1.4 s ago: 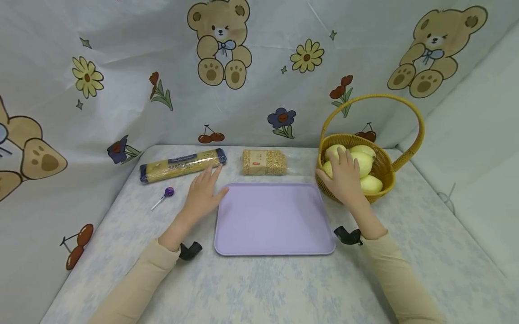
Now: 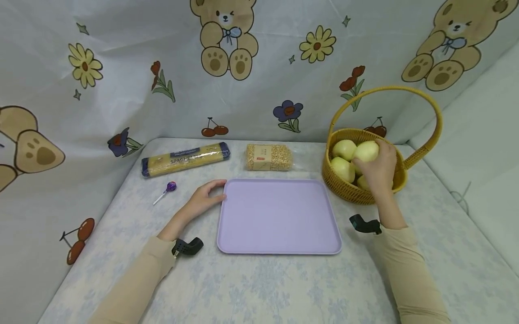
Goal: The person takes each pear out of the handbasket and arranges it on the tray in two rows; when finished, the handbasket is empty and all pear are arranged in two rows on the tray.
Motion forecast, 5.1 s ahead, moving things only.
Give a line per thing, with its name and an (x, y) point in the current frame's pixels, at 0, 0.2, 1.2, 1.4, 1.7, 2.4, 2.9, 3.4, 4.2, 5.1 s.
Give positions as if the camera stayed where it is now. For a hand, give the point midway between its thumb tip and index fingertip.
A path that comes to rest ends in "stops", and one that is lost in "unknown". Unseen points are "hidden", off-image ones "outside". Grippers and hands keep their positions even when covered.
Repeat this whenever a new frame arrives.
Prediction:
pale yellow pear: (367, 152) (355, 149) (252, 184) (251, 186) (250, 186) (242, 185) stops
right hand: (369, 148) (357, 145) (253, 182) (251, 184) (250, 185) (248, 183) (248, 184) (252, 179) (342, 154) (344, 167)

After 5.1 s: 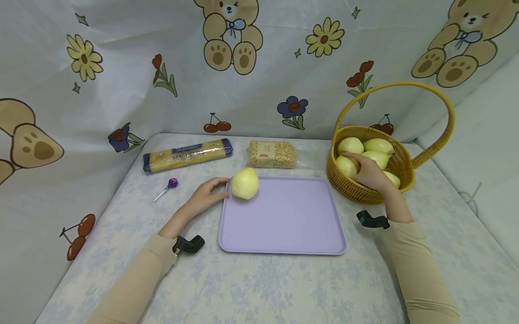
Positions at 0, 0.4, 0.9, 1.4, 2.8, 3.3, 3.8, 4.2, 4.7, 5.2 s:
pale yellow pear: (347, 167) (354, 155) (322, 158) (285, 182) (279, 186) stops
pale yellow pear: (375, 160) (375, 160) (375, 160) (375, 160) (375, 160) (375, 160) (375, 160) (367, 163) (367, 162) (365, 155)
right hand: (350, 166) (356, 151) (325, 155) (287, 179) (284, 181) (311, 159) (372, 143) (373, 151) (371, 157) (371, 149)

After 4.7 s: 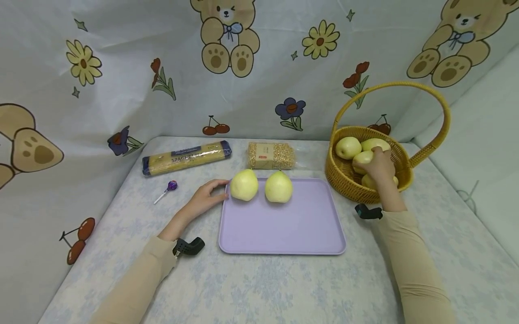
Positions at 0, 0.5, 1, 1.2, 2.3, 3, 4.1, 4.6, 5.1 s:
pale yellow pear: (364, 162) (362, 154) (347, 147) (328, 160) (312, 188) stops
right hand: (368, 156) (368, 148) (352, 140) (331, 154) (311, 186) (311, 184) (331, 161) (380, 163) (378, 173)

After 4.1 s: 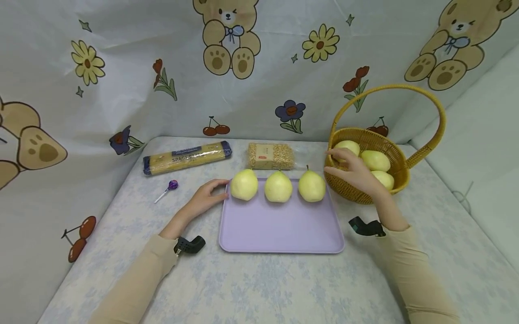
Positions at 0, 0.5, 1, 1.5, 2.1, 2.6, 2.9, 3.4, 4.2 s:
pale yellow pear: (380, 180) (380, 180) (373, 179) (371, 178) (354, 164) (281, 189) (251, 219) (247, 226) (242, 230)
right hand: (330, 162) (378, 164) (376, 174) (373, 174) (357, 158) (283, 188) (250, 219) (244, 229) (240, 232)

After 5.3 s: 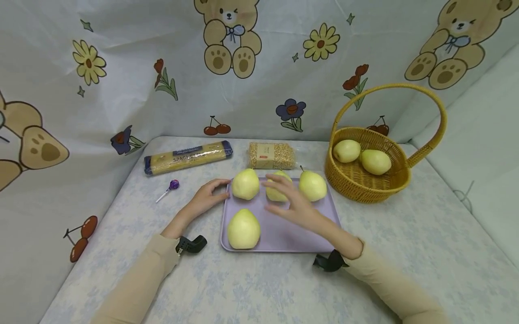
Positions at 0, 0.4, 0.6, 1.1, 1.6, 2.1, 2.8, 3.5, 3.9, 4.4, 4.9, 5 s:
pale yellow pear: (375, 162) (375, 162) (375, 162) (374, 161) (371, 163) (371, 163) (364, 154) (310, 194) (290, 219) (284, 226) stops
right hand: (268, 196) (346, 142) (372, 134) (378, 150) (375, 151) (377, 153) (372, 143) (310, 182) (288, 206) (280, 213) stops

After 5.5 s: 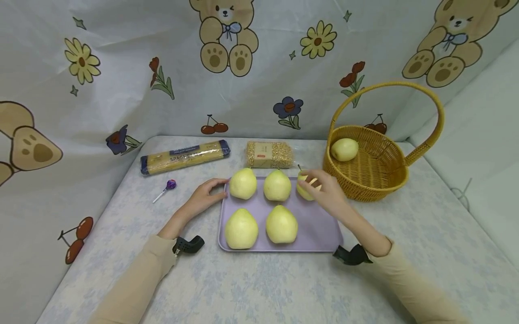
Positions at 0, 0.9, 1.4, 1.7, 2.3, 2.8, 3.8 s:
pale yellow pear: (345, 149) (345, 149) (343, 149) (343, 149) (342, 149) (345, 144) (321, 213)
right hand: (303, 179) (358, 125) (352, 134) (348, 141) (345, 145) (349, 137) (323, 209)

